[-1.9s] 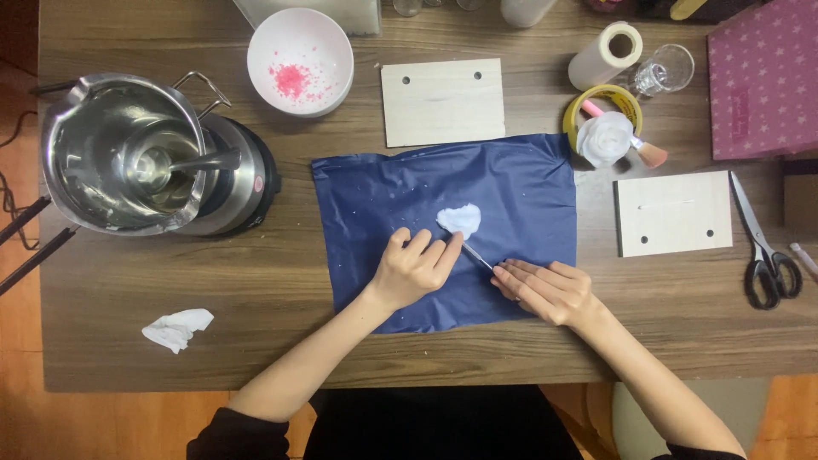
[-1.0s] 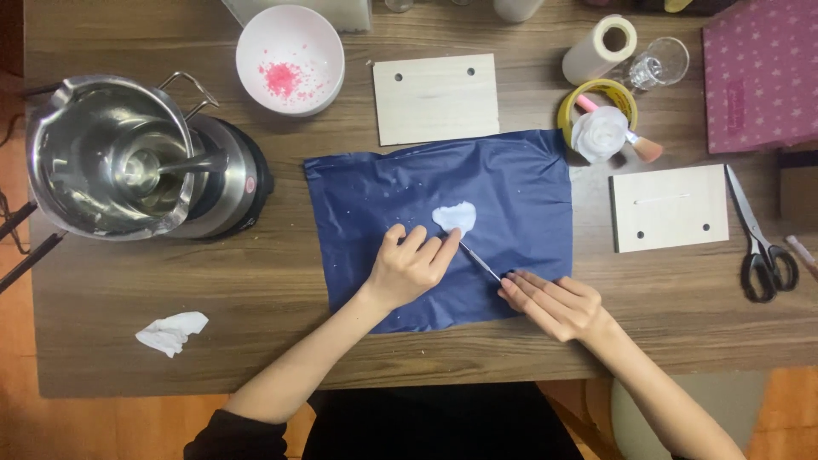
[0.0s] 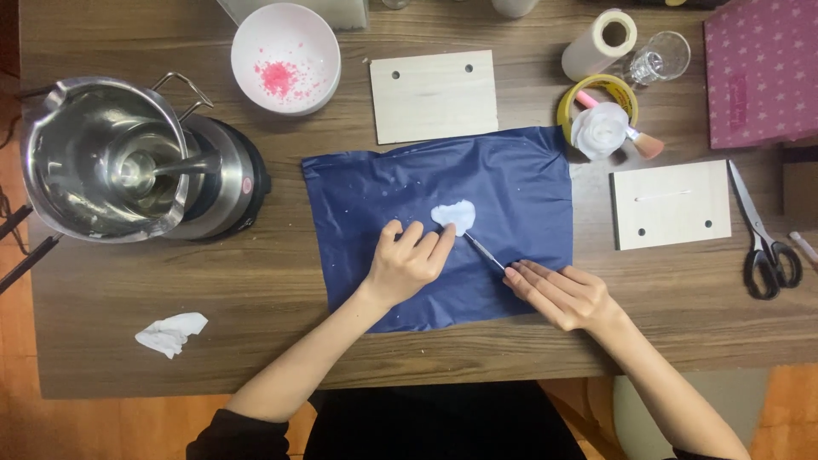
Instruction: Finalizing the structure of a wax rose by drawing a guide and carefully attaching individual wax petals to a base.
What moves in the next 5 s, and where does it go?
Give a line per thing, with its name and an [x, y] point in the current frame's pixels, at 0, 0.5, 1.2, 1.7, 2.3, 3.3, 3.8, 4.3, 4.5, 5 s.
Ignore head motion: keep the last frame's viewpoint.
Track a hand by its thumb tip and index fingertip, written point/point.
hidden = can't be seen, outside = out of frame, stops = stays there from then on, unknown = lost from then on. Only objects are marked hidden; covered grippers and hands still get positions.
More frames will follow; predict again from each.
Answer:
thin metal sculpting tool: [505, 272] [512, 270] [513, 266] [508, 269] [514, 275] [509, 272] [511, 272] [512, 271] [518, 273] [522, 272]

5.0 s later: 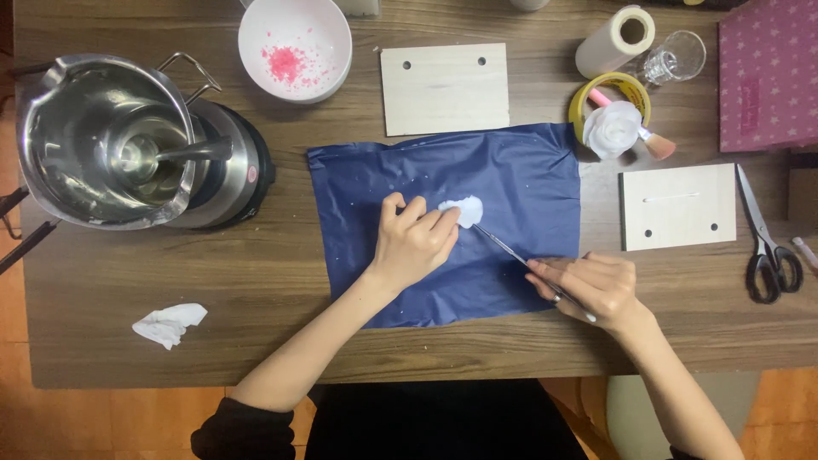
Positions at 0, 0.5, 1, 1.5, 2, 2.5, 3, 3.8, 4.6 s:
thin metal sculpting tool: [533, 270] [531, 271] [522, 270] [519, 268] [522, 269] [524, 268] [528, 264] [516, 268] [521, 265]
right hand: [538, 277]/[531, 270] [541, 276]/[531, 274] [533, 275]/[524, 275] [531, 274]/[517, 271] [532, 274]/[520, 272] [530, 271]/[521, 267] [540, 273]/[529, 266] [519, 272]/[510, 270] [520, 270]/[515, 264]

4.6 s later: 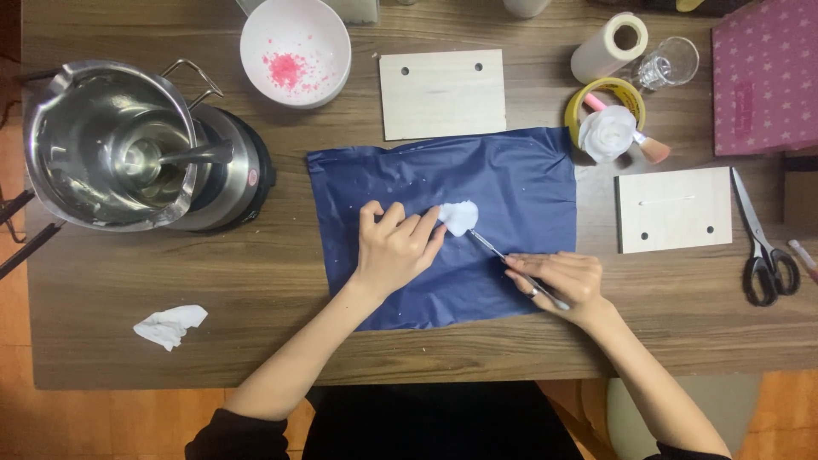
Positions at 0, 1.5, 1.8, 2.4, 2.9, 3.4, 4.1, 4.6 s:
thin metal sculpting tool: [515, 267] [569, 214] [551, 202] [500, 223] [494, 266] [499, 270] [491, 267] [488, 266]
white wax petal: [459, 217] [451, 201] [449, 198] [439, 194] stops
left hand: [441, 223]/[436, 214] [435, 208]/[435, 208] stops
right hand: [513, 272]/[508, 266] [578, 205]/[570, 207] [556, 210]/[550, 200] [515, 244]/[494, 228] [503, 282]/[490, 274] [512, 284]/[496, 279] [503, 281]/[488, 274] [506, 285]/[482, 272]

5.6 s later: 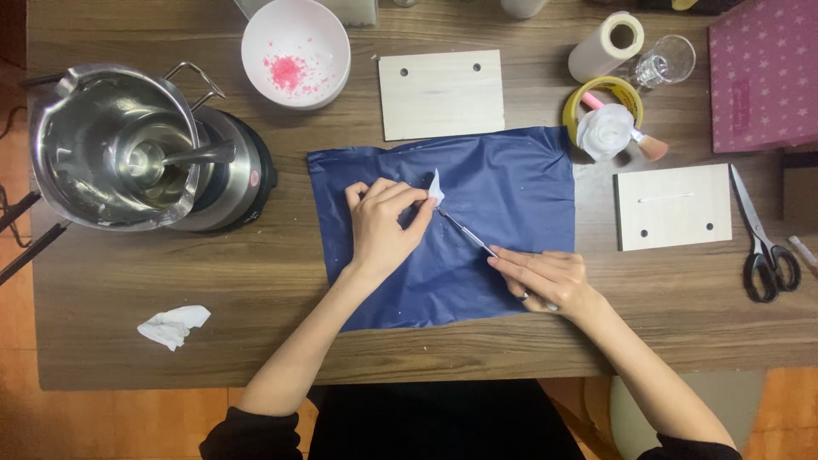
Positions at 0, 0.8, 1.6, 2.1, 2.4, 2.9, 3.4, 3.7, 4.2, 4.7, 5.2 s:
white wax petal: [436, 189] [435, 187] [425, 159] [455, 193] [446, 194] [422, 198] [419, 204] [425, 203] [428, 204] [426, 207] [425, 211]
left hand: [431, 200]/[428, 205] [431, 198]/[429, 202] [419, 180]/[414, 176] [445, 200]/[430, 200] [441, 219]/[457, 203] [431, 211]/[433, 191] [411, 206]/[414, 192] stops
right hand: [510, 274]/[492, 267] [512, 274]/[495, 261] [520, 258]/[493, 242] [470, 156]/[438, 188] [445, 182]/[440, 192] [430, 198]/[430, 196] [416, 202]/[419, 199] [422, 201]/[424, 195] [424, 201]/[423, 196] [426, 197]/[426, 197] [428, 205]/[426, 202]

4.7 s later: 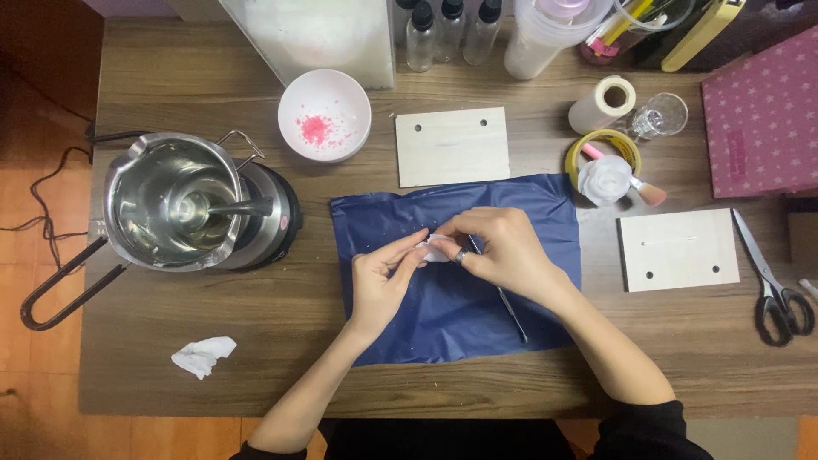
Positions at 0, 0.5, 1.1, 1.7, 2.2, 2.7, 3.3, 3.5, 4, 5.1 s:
white wax petal: [435, 248] [434, 251] [424, 241] [418, 247] [415, 248] [430, 241] [438, 250] [439, 250] [428, 242] [426, 229]
left hand: [426, 249]/[429, 229] [423, 250]/[428, 232] [419, 244]/[417, 228] [412, 242]/[412, 232] [407, 241]/[406, 231] [422, 249]/[419, 237] [432, 256]/[428, 241] [426, 254]/[424, 247] [425, 251]/[425, 243] [431, 248]/[424, 234]
right hand: [435, 239]/[434, 239] [436, 246]/[435, 244] [432, 251]/[431, 238] [422, 248]/[423, 244] [414, 248]/[418, 242] [432, 260]/[436, 239] [435, 252]/[439, 246] [431, 253]/[434, 249] [462, 240]/[467, 219] [630, 177]/[629, 179]

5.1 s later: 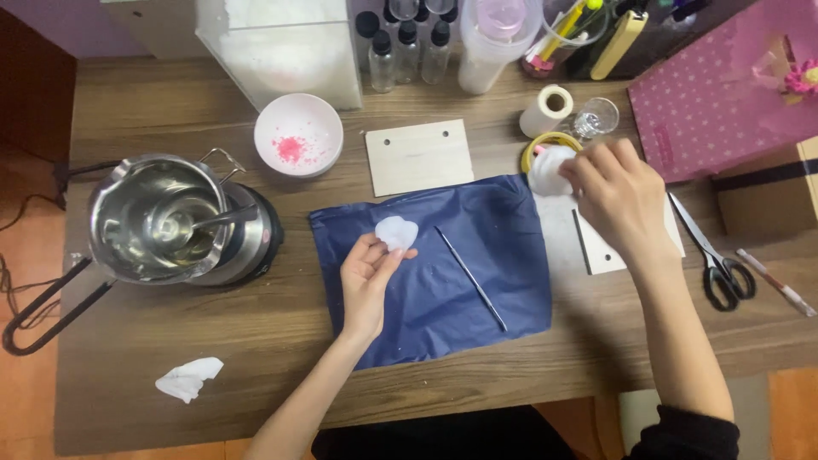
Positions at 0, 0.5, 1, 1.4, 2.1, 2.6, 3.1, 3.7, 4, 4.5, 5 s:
white wax petal: [396, 233] [373, 253] [376, 240] [375, 256] [370, 278] [327, 237] [358, 261] [364, 275] [361, 272] [361, 270] [401, 292]
white wax rose: [553, 171] [404, 292] [415, 258] [403, 258] [392, 277] [395, 249] [385, 252] [391, 266] [387, 263] [390, 263] [424, 286]
left hand: [402, 249]/[395, 237] [376, 264]/[366, 247] [382, 258]/[382, 250] [381, 273]/[381, 264] [373, 289]/[380, 278] [335, 254]/[332, 256] [373, 259]/[358, 261] [376, 273]/[371, 267] [384, 267]/[379, 263] [381, 262]/[386, 250] [415, 281]/[424, 280]
right hand: [571, 170]/[571, 172] [425, 304]/[423, 294] [435, 257]/[432, 254] [419, 264]/[423, 265] [405, 279]/[409, 278] [403, 241]/[411, 244] [393, 245]/[401, 250] [401, 254]/[402, 260] [400, 255]/[403, 258] [404, 257]/[407, 261] [430, 234]/[428, 237]

